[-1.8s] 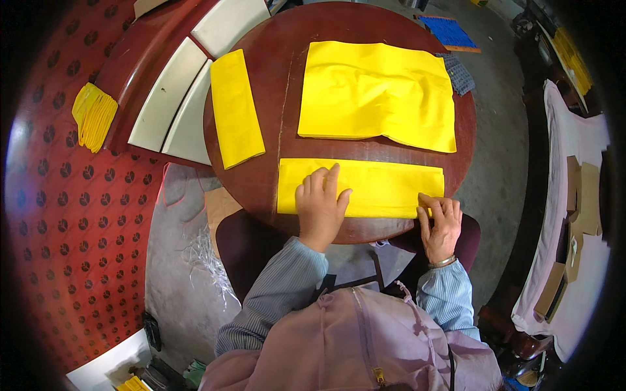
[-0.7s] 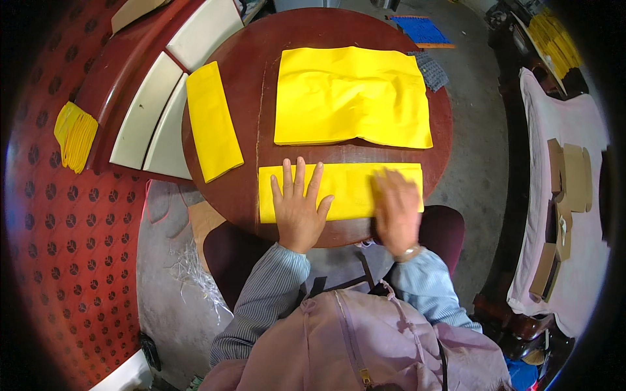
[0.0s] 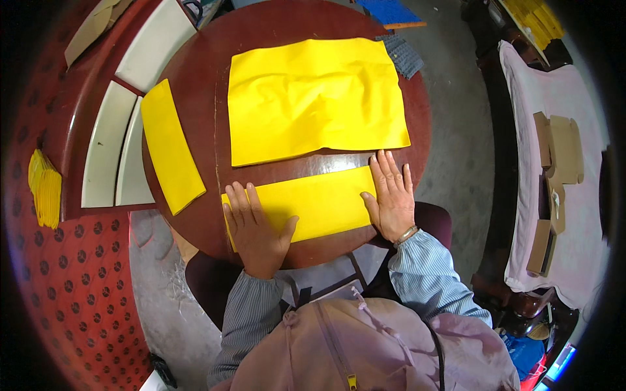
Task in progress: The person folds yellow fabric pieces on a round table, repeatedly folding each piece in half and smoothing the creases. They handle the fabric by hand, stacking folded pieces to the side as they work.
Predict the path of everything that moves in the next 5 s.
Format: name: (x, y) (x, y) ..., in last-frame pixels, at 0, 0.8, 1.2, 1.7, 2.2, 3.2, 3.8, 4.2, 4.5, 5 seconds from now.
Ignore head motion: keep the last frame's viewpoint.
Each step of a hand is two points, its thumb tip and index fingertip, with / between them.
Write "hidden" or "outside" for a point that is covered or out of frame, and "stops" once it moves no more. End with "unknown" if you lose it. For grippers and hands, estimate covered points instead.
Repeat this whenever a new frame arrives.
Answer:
folded yellow fabric strip: (311, 206) (297, 229) (305, 265) (157, 171) (177, 153) (174, 148) (166, 149) (165, 143) (168, 140) (171, 149)
left hand: (291, 215)/(250, 185) (248, 245)/(239, 237) (291, 257)/(296, 246) (152, 153)/(151, 140) (173, 143)/(170, 140) (168, 131)/(167, 129) (206, 166)/(191, 147) (227, 172)/(201, 146) (225, 177)/(202, 156) (209, 174)/(190, 148)
right hand: (363, 193)/(375, 159) (362, 234)/(365, 225) (368, 278)/(352, 255) (215, 215)/(203, 183) (209, 175)/(218, 171) (208, 169)/(218, 170) (212, 170)/(220, 168) (175, 164)/(171, 137) (173, 136)/(174, 108) (404, 79)/(404, 69)

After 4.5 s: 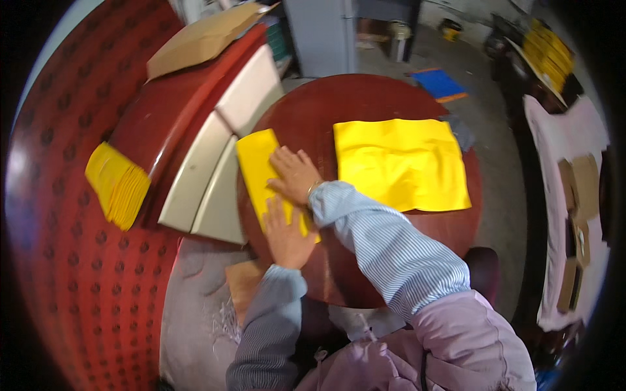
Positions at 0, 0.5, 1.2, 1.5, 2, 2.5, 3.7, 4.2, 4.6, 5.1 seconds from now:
stack of flat yellow fabric sheets: (401, 164) (401, 164) (403, 166) (404, 168) (407, 174) (405, 177) stops
left hand: (315, 228)/(294, 206) (299, 223)/(284, 197) (395, 230)/(408, 200) (417, 229)/(432, 199) (418, 230)/(432, 214) (417, 236)/(430, 224) (420, 232)/(420, 225) (418, 228)/(416, 221) stops
right hand: (270, 182)/(272, 156) (460, 152)/(459, 143) (455, 188)/(457, 177) (444, 216)/(449, 199) (448, 232)/(445, 222) (444, 235)/(441, 228) (434, 235)/(435, 229) stops

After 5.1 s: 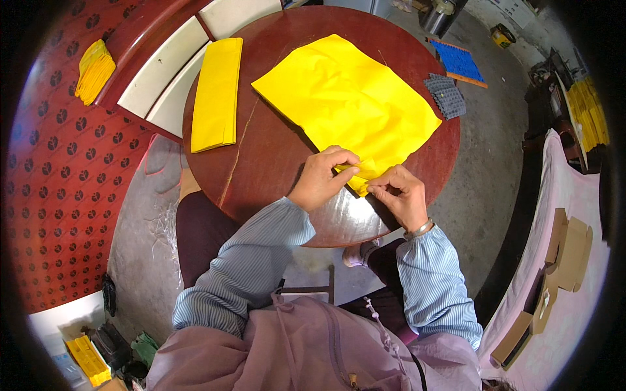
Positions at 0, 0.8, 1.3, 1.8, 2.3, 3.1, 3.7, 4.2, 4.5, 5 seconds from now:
left hand: (352, 172)/(354, 163) (354, 171)/(355, 163) (356, 186)/(358, 169) (356, 180)/(354, 171) (358, 172)/(356, 164) (354, 179)/(358, 166) (352, 181)/(358, 170) (355, 174)/(357, 166) (352, 182)/(359, 171) (353, 173)/(356, 166)
right hand: (371, 190)/(373, 183) (371, 190)/(374, 183) (384, 177)/(388, 174) (443, 121)/(445, 110) (382, 196)/(383, 188) (370, 189)/(377, 179) (371, 189)/(375, 183) stops

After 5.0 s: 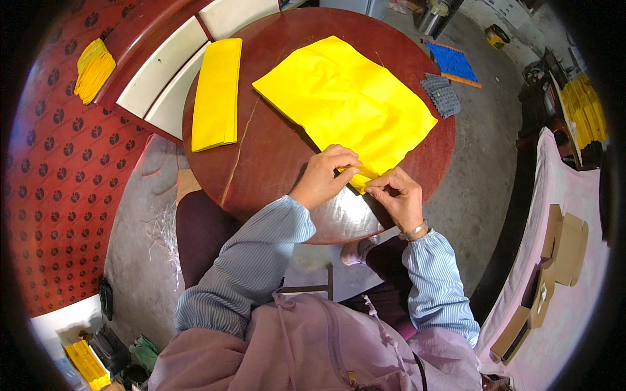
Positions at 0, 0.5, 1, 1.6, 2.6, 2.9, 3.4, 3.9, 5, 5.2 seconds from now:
left hand: (352, 172)/(355, 164) (354, 175)/(357, 170) (356, 172)/(355, 164) (351, 179)/(356, 168) (354, 185)/(356, 174) (357, 182)/(356, 173) (358, 181)/(356, 171) (352, 176)/(354, 169) (352, 173)/(354, 168) (351, 180)/(355, 170)

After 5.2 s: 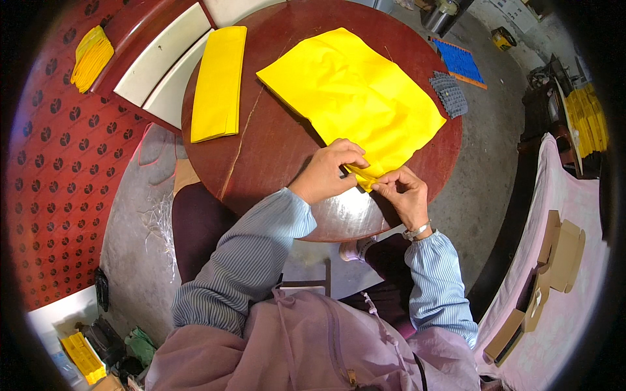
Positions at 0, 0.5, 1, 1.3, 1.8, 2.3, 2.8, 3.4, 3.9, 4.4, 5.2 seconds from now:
right hand: (374, 187)/(379, 182) (451, 125)/(454, 116) (444, 134)/(445, 131) (380, 192)/(380, 182) (377, 185)/(380, 179) (374, 191)/(377, 182) (375, 186)/(379, 179) stops

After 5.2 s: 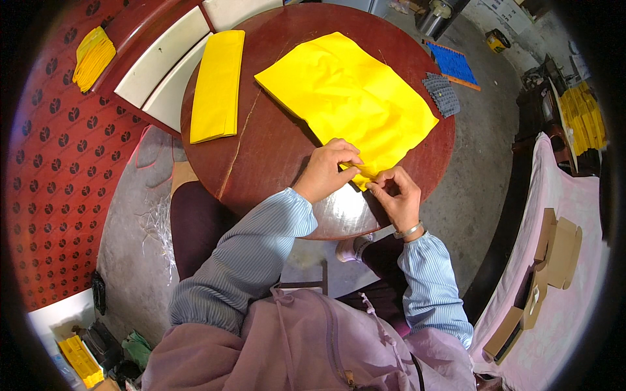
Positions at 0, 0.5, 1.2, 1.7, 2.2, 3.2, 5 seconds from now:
right hand: (370, 185)/(375, 179) (370, 185)/(374, 178) (368, 186)/(373, 179) (371, 187)/(374, 182) (369, 186)/(373, 181) (446, 117)/(450, 105) (373, 175)/(377, 170)

